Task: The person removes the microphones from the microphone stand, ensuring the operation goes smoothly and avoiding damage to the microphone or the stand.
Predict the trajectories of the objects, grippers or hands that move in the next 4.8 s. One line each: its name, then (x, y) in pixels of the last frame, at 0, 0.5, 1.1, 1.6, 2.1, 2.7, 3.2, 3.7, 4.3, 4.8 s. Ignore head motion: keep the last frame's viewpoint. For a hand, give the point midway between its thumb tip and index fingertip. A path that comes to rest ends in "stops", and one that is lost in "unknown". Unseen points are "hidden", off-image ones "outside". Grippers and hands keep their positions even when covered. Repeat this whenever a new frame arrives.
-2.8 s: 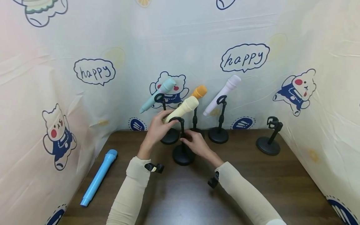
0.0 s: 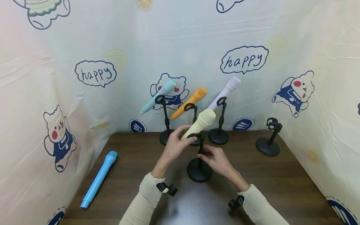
pale yellow microphone: (198, 126) (192, 130) (191, 134) (191, 133) (191, 133) (191, 134) (191, 134) (192, 133) (191, 129) (190, 124)
left hand: (189, 132) (188, 134) (188, 138) (188, 138) (187, 135) (187, 129) (188, 126) (188, 126) (187, 120) (186, 115)

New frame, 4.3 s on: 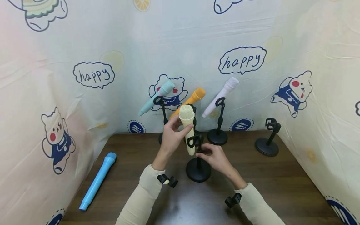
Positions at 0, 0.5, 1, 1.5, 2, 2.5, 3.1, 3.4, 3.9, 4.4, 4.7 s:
pale yellow microphone: (189, 129) (189, 125) (187, 117) (175, 107) (161, 107) (149, 114) (135, 128) (131, 135) (125, 148) (120, 161) (117, 168)
left hand: (185, 121) (184, 116) (181, 108) (169, 95) (157, 95) (147, 102) (134, 113) (129, 120) (125, 132) (120, 145) (117, 152)

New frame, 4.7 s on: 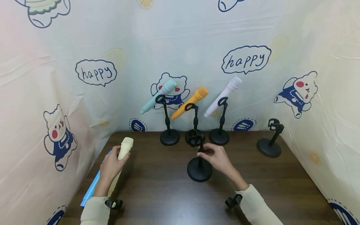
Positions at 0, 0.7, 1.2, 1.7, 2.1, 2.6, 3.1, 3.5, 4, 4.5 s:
pale yellow microphone: (119, 166) (114, 175) (113, 177) stops
left hand: (119, 150) (114, 165) (112, 167) (111, 166) (111, 165) (121, 153) (158, 141) (180, 134) (190, 136) (191, 136)

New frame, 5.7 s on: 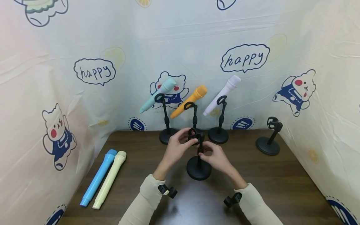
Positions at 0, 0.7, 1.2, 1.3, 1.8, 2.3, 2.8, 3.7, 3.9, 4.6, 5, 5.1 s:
left hand: (190, 135) (190, 135) (190, 134) (190, 134) (190, 135) (190, 135) (190, 135) (190, 144) stops

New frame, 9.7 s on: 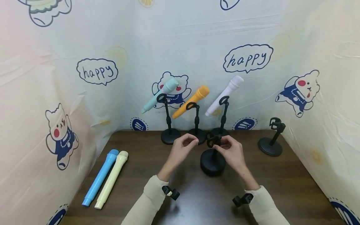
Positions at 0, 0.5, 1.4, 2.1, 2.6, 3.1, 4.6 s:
black microphone stand: (214, 154) (228, 151) (243, 142) (249, 139) stops
lavender microphone: (224, 96) (224, 96) (224, 96) (224, 96) (224, 96) (225, 96) (221, 103)
left hand: (193, 141) (193, 134) (199, 120) (205, 110) (206, 108) (209, 106) (217, 106)
right hand: (211, 144) (226, 139) (243, 132) (248, 129) (250, 129) stops

